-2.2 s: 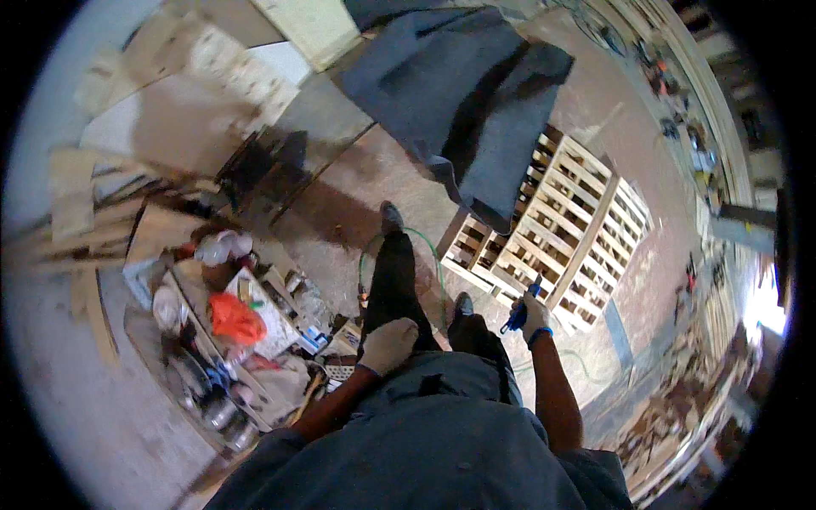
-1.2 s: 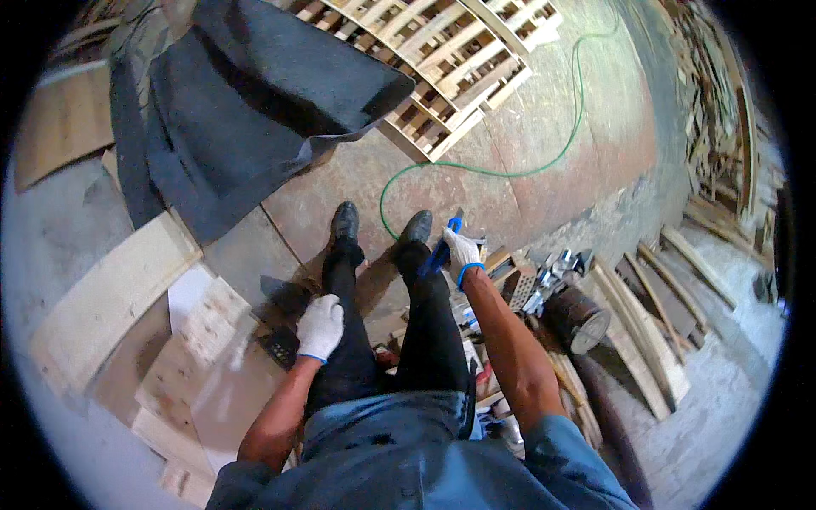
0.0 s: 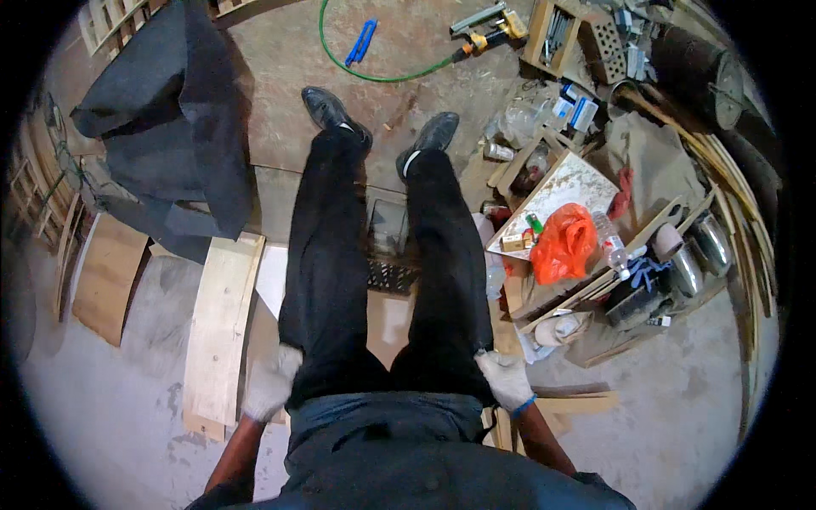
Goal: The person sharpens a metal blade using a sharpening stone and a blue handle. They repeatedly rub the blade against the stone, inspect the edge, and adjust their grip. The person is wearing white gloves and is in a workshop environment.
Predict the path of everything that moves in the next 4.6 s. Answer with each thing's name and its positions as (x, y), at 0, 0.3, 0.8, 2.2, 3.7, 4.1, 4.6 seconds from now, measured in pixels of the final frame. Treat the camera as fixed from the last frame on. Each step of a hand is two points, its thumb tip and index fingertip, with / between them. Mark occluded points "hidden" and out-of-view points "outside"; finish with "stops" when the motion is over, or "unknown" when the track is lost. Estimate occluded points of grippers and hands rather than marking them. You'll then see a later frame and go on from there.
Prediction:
left hand: (294, 356)/(295, 365) (330, 268)/(331, 274) (280, 159)/(282, 139) (255, 369)/(229, 361) (405, 279)/(413, 258) (379, 279)/(385, 255) (359, 267)/(368, 243)
right hand: (480, 355)/(476, 367) (473, 285)/(470, 295) (379, 259)/(385, 263) (477, 214)/(480, 215) (415, 264)/(400, 257) (406, 275)/(382, 255) (411, 283)/(395, 241)

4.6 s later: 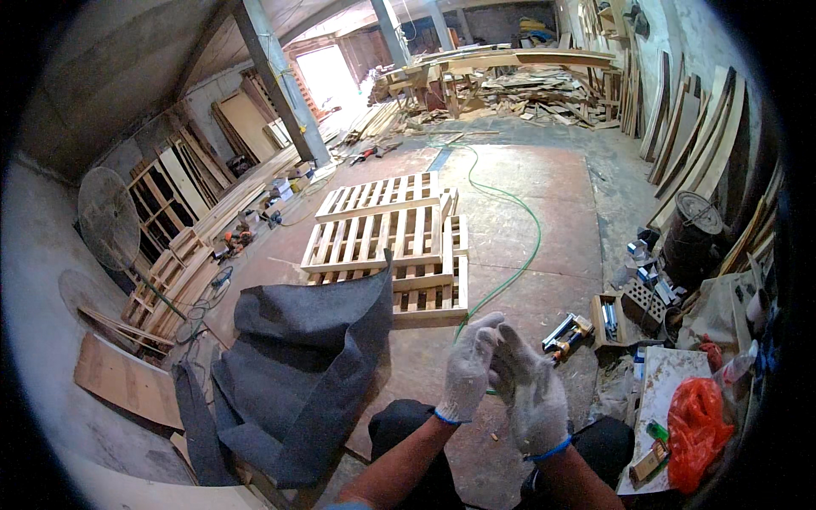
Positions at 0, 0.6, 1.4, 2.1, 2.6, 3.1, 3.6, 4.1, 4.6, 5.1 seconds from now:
white work gloves: hidden hidden hidden hidden hidden (470, 357) (482, 369) (442, 386) (569, 488) (582, 509)
left hand: (489, 333)/(498, 323) (503, 347)/(515, 353) (445, 322)/(473, 320) (487, 340)/(499, 327) (525, 359)/(533, 351) (437, 319)/(453, 319) (464, 326)/(479, 327) (480, 348)/(485, 322) (593, 442)/(602, 409) (602, 460)/(610, 455)
right hand: (537, 363)/(518, 346) (550, 352)/(515, 332) (535, 363)/(494, 341) (508, 370)/(497, 350) (522, 372)/(513, 360) (508, 386)/(497, 359) (501, 375)/(505, 355) (508, 359)/(506, 362) (625, 378)/(610, 392) (629, 416)/(625, 431)

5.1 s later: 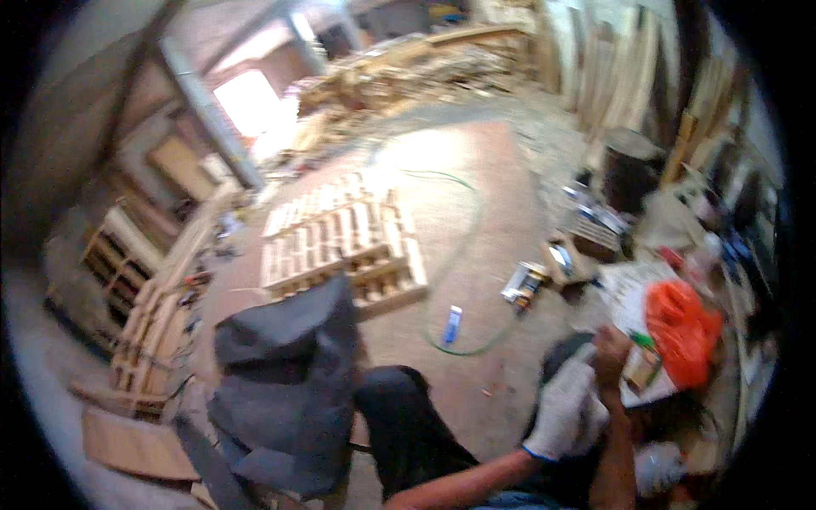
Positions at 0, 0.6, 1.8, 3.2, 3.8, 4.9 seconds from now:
white work gloves: (589, 423) (598, 419) (564, 401) (647, 284) stops
left hand: (585, 369)/(594, 366) (585, 397)/(594, 364) (518, 423)/(518, 397) (514, 418)/(529, 412) (565, 478)/(581, 473) (546, 431)/(553, 439)
right hand: (599, 327)/(603, 343) (605, 331)/(608, 350) (593, 332)/(593, 344) (659, 364)/(654, 362) (703, 353)/(703, 352) (630, 383)/(657, 366)

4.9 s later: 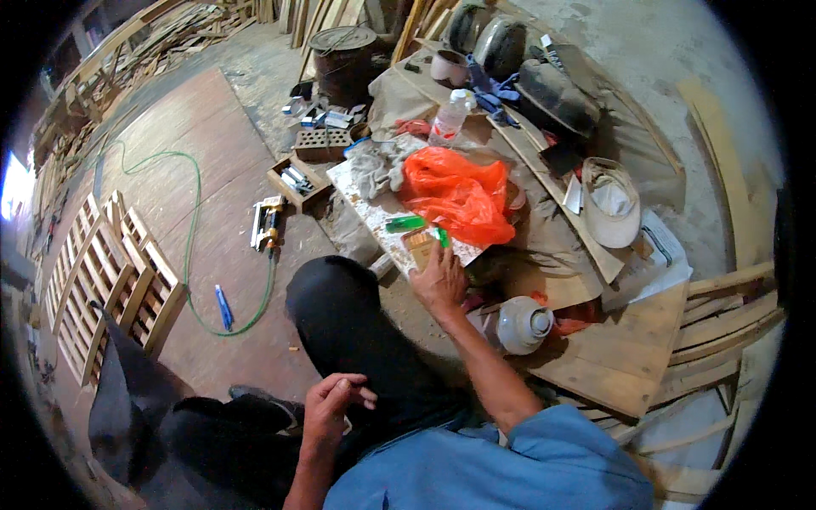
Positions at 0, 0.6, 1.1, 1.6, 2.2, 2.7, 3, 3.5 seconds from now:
gold cigarette pack: (422, 249) (487, 220) (544, 146) (545, 137) (555, 148) stops
black smartphone: (560, 158) (560, 158) (560, 158) (560, 158) (560, 158) (560, 158) (554, 158) (569, 179)
right hand: (417, 270)/(439, 240) (482, 240)/(506, 211) (538, 162)/(556, 149) (548, 152)/(561, 137) (560, 164)/(573, 151) (556, 178)/(539, 184) (559, 167)/(542, 172) (543, 207)/(527, 219)

